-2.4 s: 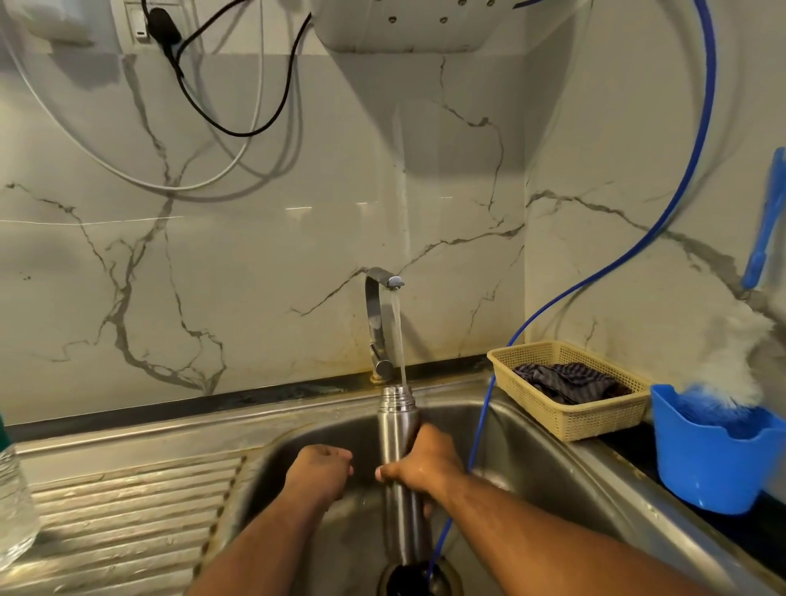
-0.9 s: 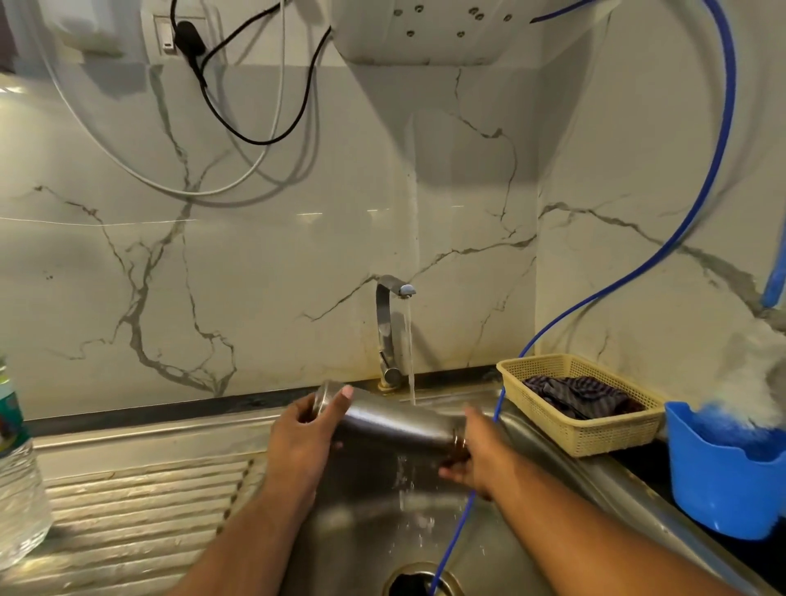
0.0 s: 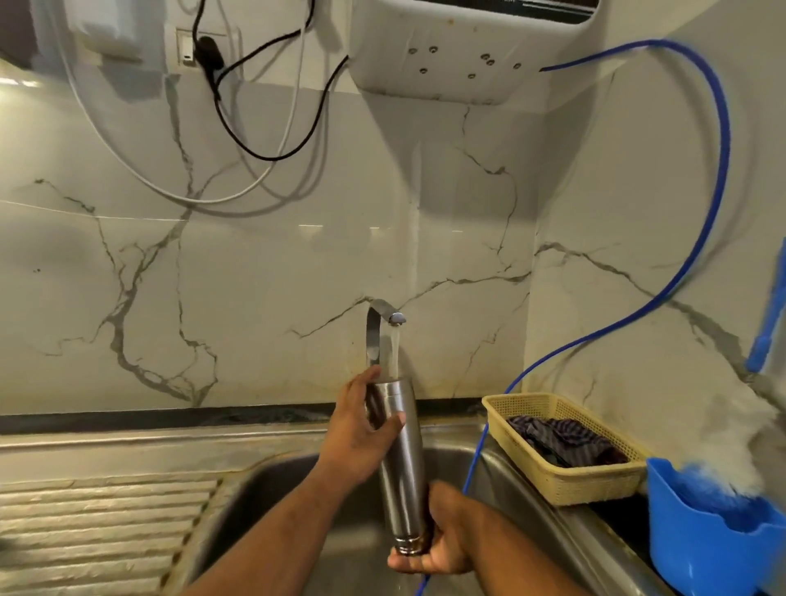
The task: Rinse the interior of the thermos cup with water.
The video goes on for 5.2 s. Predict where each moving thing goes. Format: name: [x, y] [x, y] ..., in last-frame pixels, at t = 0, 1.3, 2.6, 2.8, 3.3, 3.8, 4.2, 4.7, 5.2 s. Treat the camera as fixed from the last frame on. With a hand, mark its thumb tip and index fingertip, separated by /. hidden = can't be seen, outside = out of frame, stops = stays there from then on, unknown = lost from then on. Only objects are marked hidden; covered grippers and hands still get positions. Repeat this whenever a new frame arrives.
stainless steel thermos: [402, 465] [373, 436] [382, 452] [379, 474] [324, 445] [338, 469] [328, 467] [319, 490] [332, 514]
left hand: [404, 416]/[380, 365] [365, 448]/[334, 391] [362, 550]/[325, 480] [360, 546]/[323, 477] [348, 421]/[303, 368] [359, 435]/[326, 378] [233, 477]/[246, 447] [186, 510]/[231, 471] [221, 528]/[249, 481]
right hand: [410, 491]/[389, 521] [413, 433]/[407, 450] [362, 457]/[398, 423] [356, 469]/[390, 435] [348, 467]/[344, 518] [307, 497]/[335, 442] [295, 503]/[321, 460] [278, 517]/[314, 470] [293, 524]/[327, 473]

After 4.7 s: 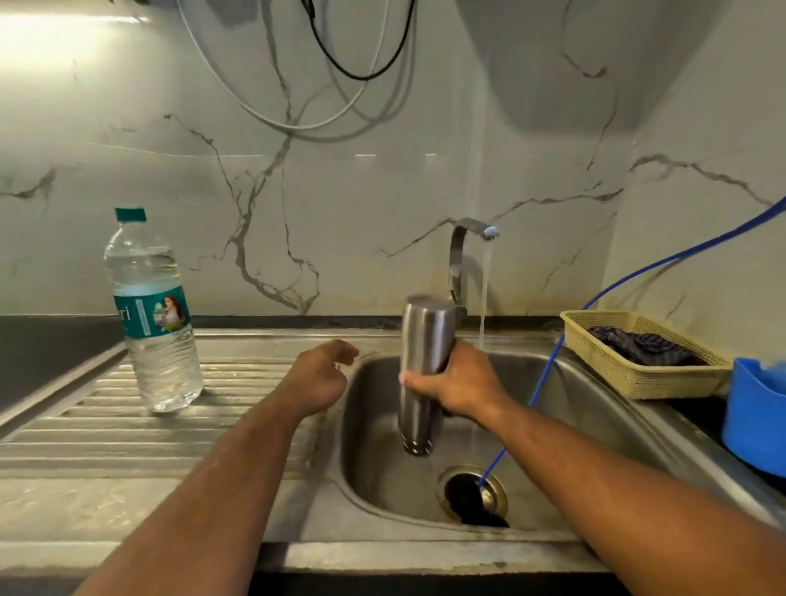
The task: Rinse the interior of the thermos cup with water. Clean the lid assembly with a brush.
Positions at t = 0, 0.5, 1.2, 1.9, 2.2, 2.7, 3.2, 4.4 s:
stainless steel thermos: [424, 372] [435, 390] [287, 260] [230, 288] [228, 288] [245, 293] stops
left hand: [327, 377]/[354, 354] [354, 391]/[370, 361] [273, 405]/[281, 363] [276, 407]/[272, 374] [284, 401]/[283, 368] [361, 385]/[367, 340] [617, 411]/[619, 371] [488, 353]/[495, 358]
right hand: [401, 384]/[421, 356] [411, 390]/[431, 360] [264, 264]/[299, 227] [208, 289]/[240, 264] [217, 294]/[252, 268] [349, 329]/[354, 316] outside/[742, 312] [745, 326]/[699, 292]

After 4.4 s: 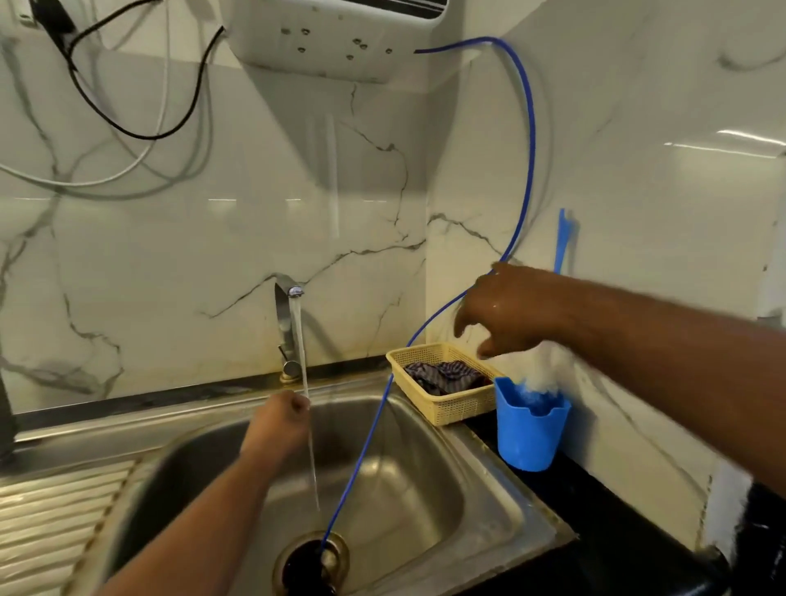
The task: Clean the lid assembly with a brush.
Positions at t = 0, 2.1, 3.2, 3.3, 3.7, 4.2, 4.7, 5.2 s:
blue bottle brush: [547, 353] [577, 259] [364, 430] [364, 427] [338, 406] [305, 389] [299, 383] [296, 404]
black thermos stopper lid: [303, 566] [310, 556] [307, 571] [306, 571] [249, 478] [233, 420] [220, 409] [252, 414]
left hand: [306, 410]/[313, 414] [301, 586]/[333, 534] [302, 575]/[314, 545] [297, 585]/[303, 554] [254, 502]/[255, 477] [202, 401]/[236, 411] [218, 430]/[218, 406] [221, 426]/[223, 407]
right hand: [476, 357]/[451, 332] [554, 311]/[573, 295] [334, 412]/[359, 431] [336, 411]/[360, 429] [324, 388]/[333, 395] [298, 374]/[289, 353] [298, 378]/[287, 343] [290, 405]/[278, 370]

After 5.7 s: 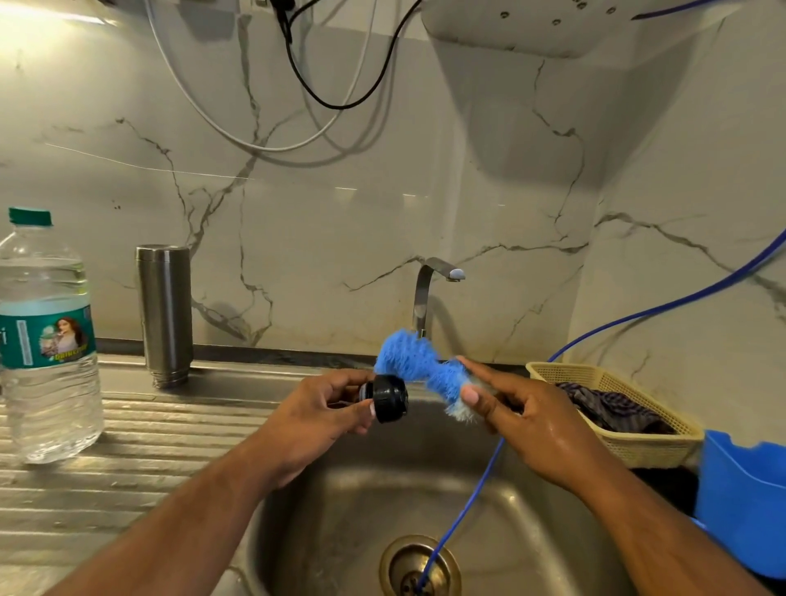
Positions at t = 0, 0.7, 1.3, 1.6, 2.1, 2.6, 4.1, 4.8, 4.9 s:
blue bottle brush: [462, 391] [451, 402] [435, 395] [437, 385] [435, 390] [434, 398] [459, 415] [451, 394] [443, 403]
black thermos stopper lid: [386, 397] [339, 365] [350, 393] [383, 389] [369, 384] [349, 381] [348, 378] [369, 389] [357, 393]
left hand: [375, 407]/[387, 381] [326, 361]/[357, 370] [337, 364]/[376, 377] [361, 372]/[397, 389] [346, 367]/[383, 384] [334, 364]/[367, 375] [360, 381]/[361, 361] [349, 371]/[370, 388] [342, 368]/[370, 388]
right hand: [465, 397]/[454, 357] [444, 416]/[441, 359] [432, 397]/[428, 349] [443, 382]/[432, 350] [445, 387]/[429, 355] [440, 393]/[432, 353] [451, 414]/[443, 367] [449, 396]/[446, 355] [445, 399]/[438, 358]

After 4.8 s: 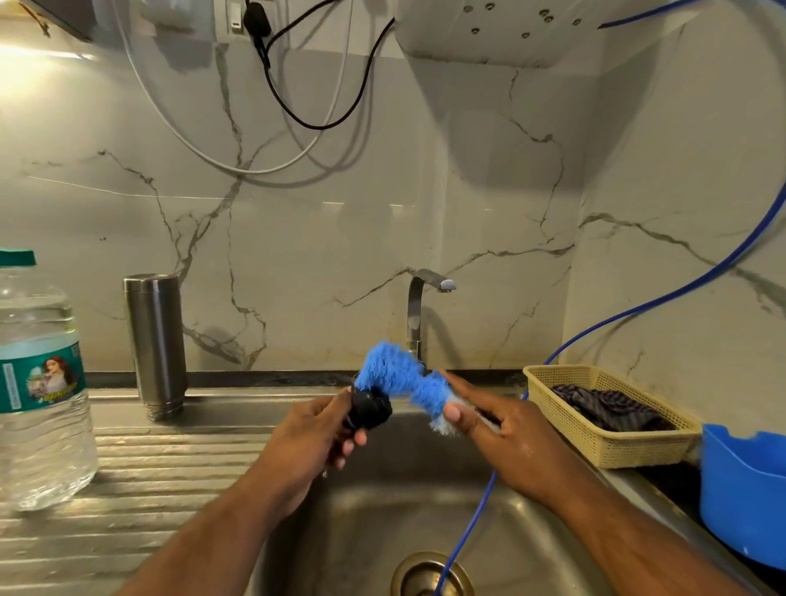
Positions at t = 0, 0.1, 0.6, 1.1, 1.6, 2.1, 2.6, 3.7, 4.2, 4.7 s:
blue bottle brush: [450, 407] [443, 417] [440, 397] [442, 401] [445, 405] [458, 412] [431, 404] [454, 402] [436, 407] [437, 413]
black thermos stopper lid: [367, 407] [356, 412] [360, 397] [357, 399] [371, 407] [356, 386] [346, 397] [369, 387] [374, 410] [358, 422]
left hand: [346, 390]/[368, 406] [339, 388]/[368, 406] [337, 385]/[371, 399] [338, 390]/[369, 396] [368, 419]/[365, 387] [350, 403]/[350, 379] [335, 396]/[359, 386] [349, 383]/[373, 380] [357, 391]/[389, 405] [348, 396]/[380, 403]
right hand: [448, 409]/[442, 367] [444, 413]/[435, 371] [445, 402]/[437, 359] [442, 404]/[435, 363] [447, 406]/[443, 364] [452, 414]/[450, 371] [434, 407]/[429, 357] [453, 402]/[450, 363] [439, 401]/[431, 357] [438, 411]/[426, 360]

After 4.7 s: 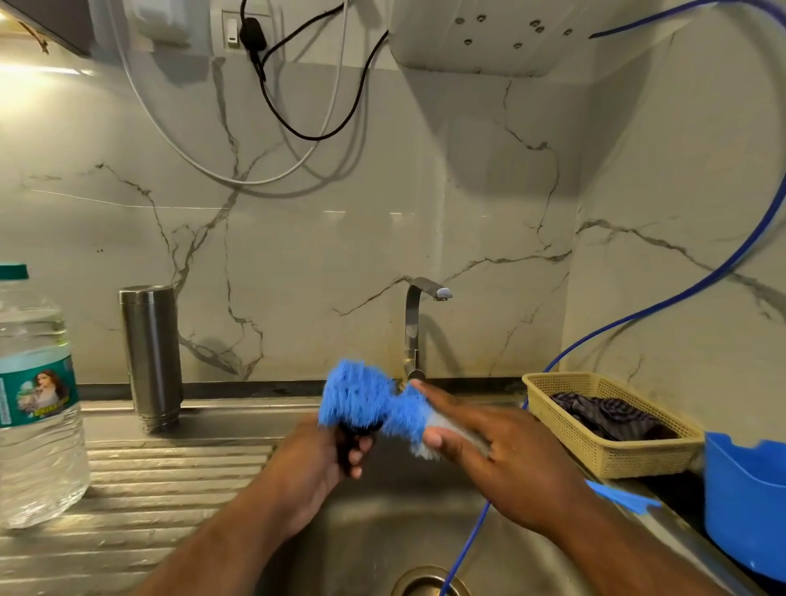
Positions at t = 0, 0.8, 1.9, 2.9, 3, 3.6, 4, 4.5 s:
blue bottle brush: [432, 424] [435, 422] [449, 414] [421, 410] [440, 412] [445, 408] [438, 426] [442, 418]
black thermos stopper lid: [354, 434] [372, 427] [340, 380] [374, 418] [352, 407] [362, 410] [352, 430] [355, 426]
left hand: [343, 406]/[375, 413] [359, 401]/[374, 406] [333, 404]/[344, 395] [379, 418]/[393, 412] [346, 401]/[358, 391] [352, 410]/[356, 389] [338, 416]/[367, 417] [380, 447]/[375, 403]
right hand: [433, 422]/[421, 370] [433, 424]/[423, 373] [443, 419]/[441, 373] [414, 429]/[409, 364] [431, 425]/[429, 361] [440, 415]/[435, 369] [427, 432]/[428, 385] [431, 428]/[432, 379]

